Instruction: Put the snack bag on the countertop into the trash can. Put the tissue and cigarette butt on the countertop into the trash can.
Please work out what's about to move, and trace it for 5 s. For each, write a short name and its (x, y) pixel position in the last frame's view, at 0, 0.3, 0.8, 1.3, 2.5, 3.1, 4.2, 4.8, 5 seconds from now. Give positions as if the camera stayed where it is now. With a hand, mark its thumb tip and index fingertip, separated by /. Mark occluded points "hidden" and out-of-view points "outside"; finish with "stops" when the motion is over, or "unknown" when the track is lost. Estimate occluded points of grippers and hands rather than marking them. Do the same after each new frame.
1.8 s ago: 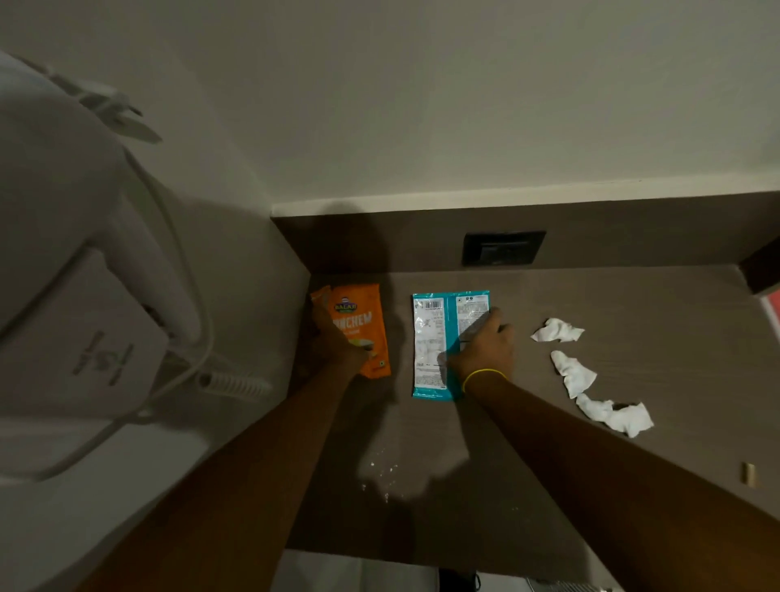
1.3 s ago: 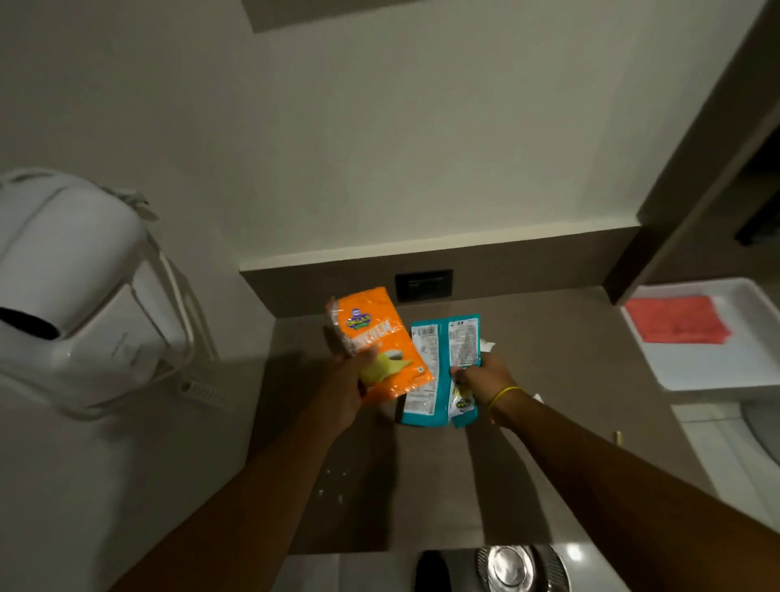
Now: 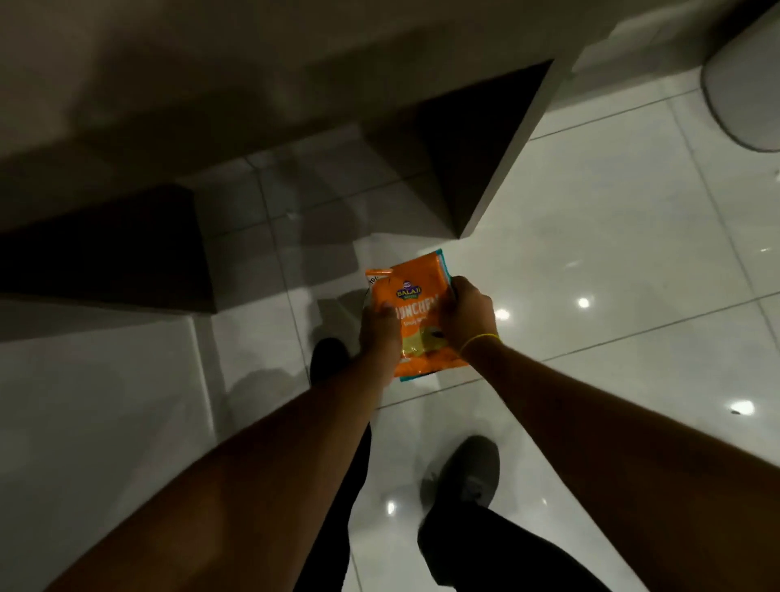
teal snack bag: (444, 266) (420, 364) (433, 298) hidden hidden hidden hidden hidden hidden
small crumpled white tissue: outside outside outside outside outside (350, 45) hidden hidden hidden
long crumpled white tissue: outside outside outside outside outside (272, 90) hidden hidden hidden
left hand: (389, 304)/(388, 303) (393, 307)/(388, 308) (425, 302)/(403, 293) outside outside outside/(246, 62) (409, 330)/(401, 283) unknown
right hand: (438, 300)/(444, 286) (414, 309)/(424, 308) (414, 311)/(434, 300) outside outside (353, 96)/outside (416, 295)/(442, 272) outside outside

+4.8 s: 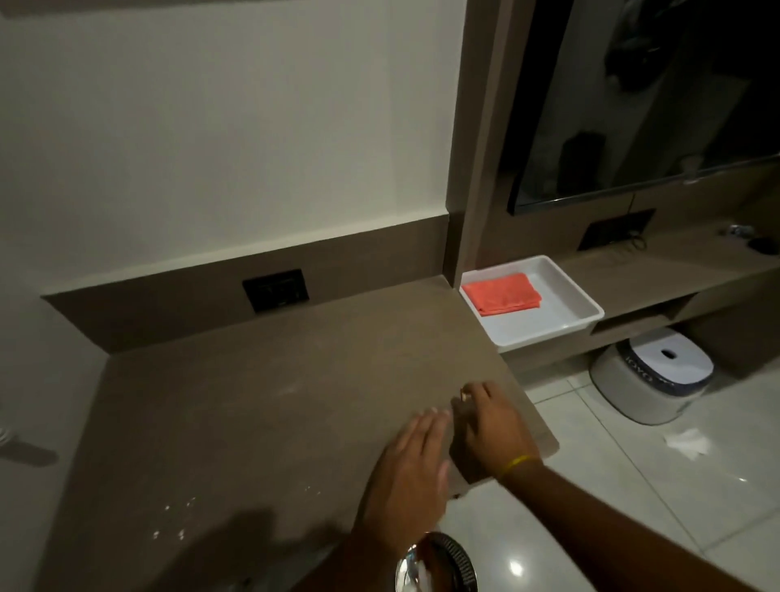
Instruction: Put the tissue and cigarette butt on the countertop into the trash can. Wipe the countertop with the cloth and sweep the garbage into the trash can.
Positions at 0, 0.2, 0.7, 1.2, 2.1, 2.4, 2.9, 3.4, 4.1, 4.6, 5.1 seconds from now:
cigarette butt: (463, 397) (469, 416) (486, 468) hidden hidden hidden hidden hidden hidden hidden hidden
coral red cloth: (501, 294) (501, 294) (501, 294) (501, 294) (501, 294) (501, 294) (501, 294) (503, 293) (569, 365) outside outside
round steel trash can: (436, 566) (436, 566) (436, 566) (436, 566) (436, 566) (436, 566) (436, 566) (436, 566) (436, 566) (436, 566) (433, 587)
left hand: (450, 461)/(442, 407) (435, 432)/(421, 382) (476, 486)/(483, 432) (483, 490)/(518, 457) (499, 513)/(517, 457) (527, 426)/(524, 379) (519, 298)/(513, 271) (497, 302)/(487, 287) (566, 369)/(551, 359) outside outside
right hand: (464, 415)/(463, 396) (460, 401)/(462, 389) (487, 480)/(486, 468) outside/(469, 575) (485, 562)/(495, 550) (542, 435)/(554, 422) (526, 299)/(537, 298) (513, 282)/(518, 294) (572, 363)/(560, 357) outside outside

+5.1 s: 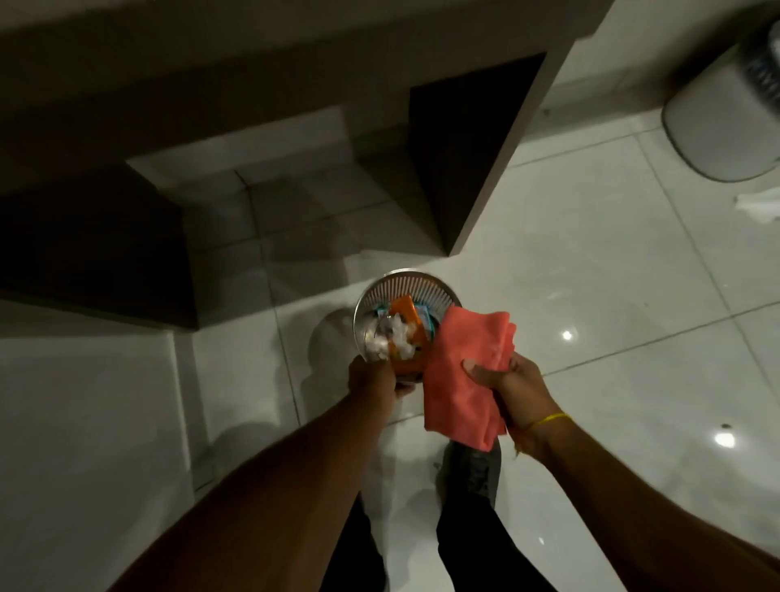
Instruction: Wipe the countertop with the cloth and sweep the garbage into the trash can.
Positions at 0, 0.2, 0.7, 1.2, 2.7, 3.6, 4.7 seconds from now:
coral red cloth: (468, 376) (477, 377) outside outside outside outside outside
round steel trash can: (406, 325) (389, 326) (330, 156) (371, 177) (36, 273) outside outside
left hand: (392, 350)/(389, 356) (376, 341)/(382, 362) (286, 202)/(293, 220) (297, 268)/(299, 222) outside/(3, 315) outside outside

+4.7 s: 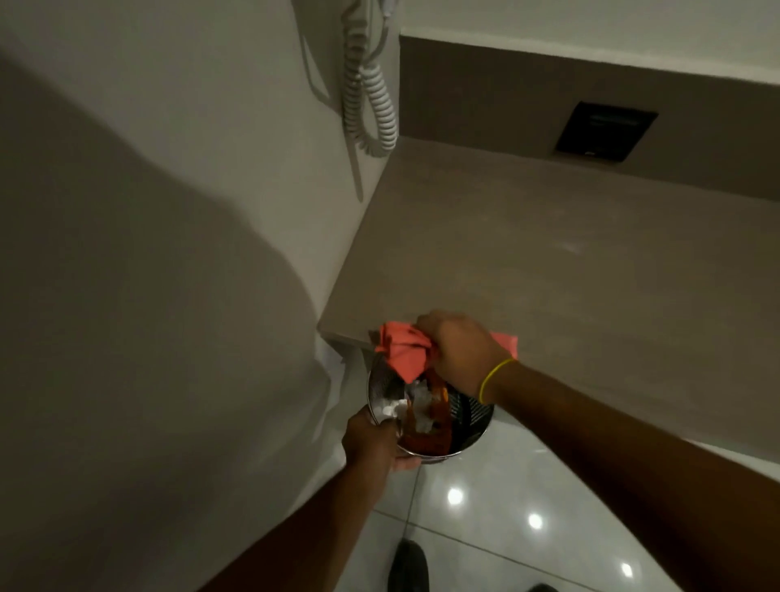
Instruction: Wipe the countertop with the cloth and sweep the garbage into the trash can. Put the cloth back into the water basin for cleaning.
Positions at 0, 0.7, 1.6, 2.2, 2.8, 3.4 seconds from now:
coral red cloth: (420, 349) (589, 466) (608, 569) outside outside outside
round steel trash can: (429, 410) (501, 458) (562, 517) (638, 527) hidden hidden
left hand: (394, 423)/(396, 408) (481, 459)/(479, 447) (552, 528)/(545, 518) (695, 526)/(721, 576) outside outside
right hand: (423, 352)/(418, 343) (599, 458)/(562, 421) (618, 588)/(600, 553) outside/(713, 579) outside outside

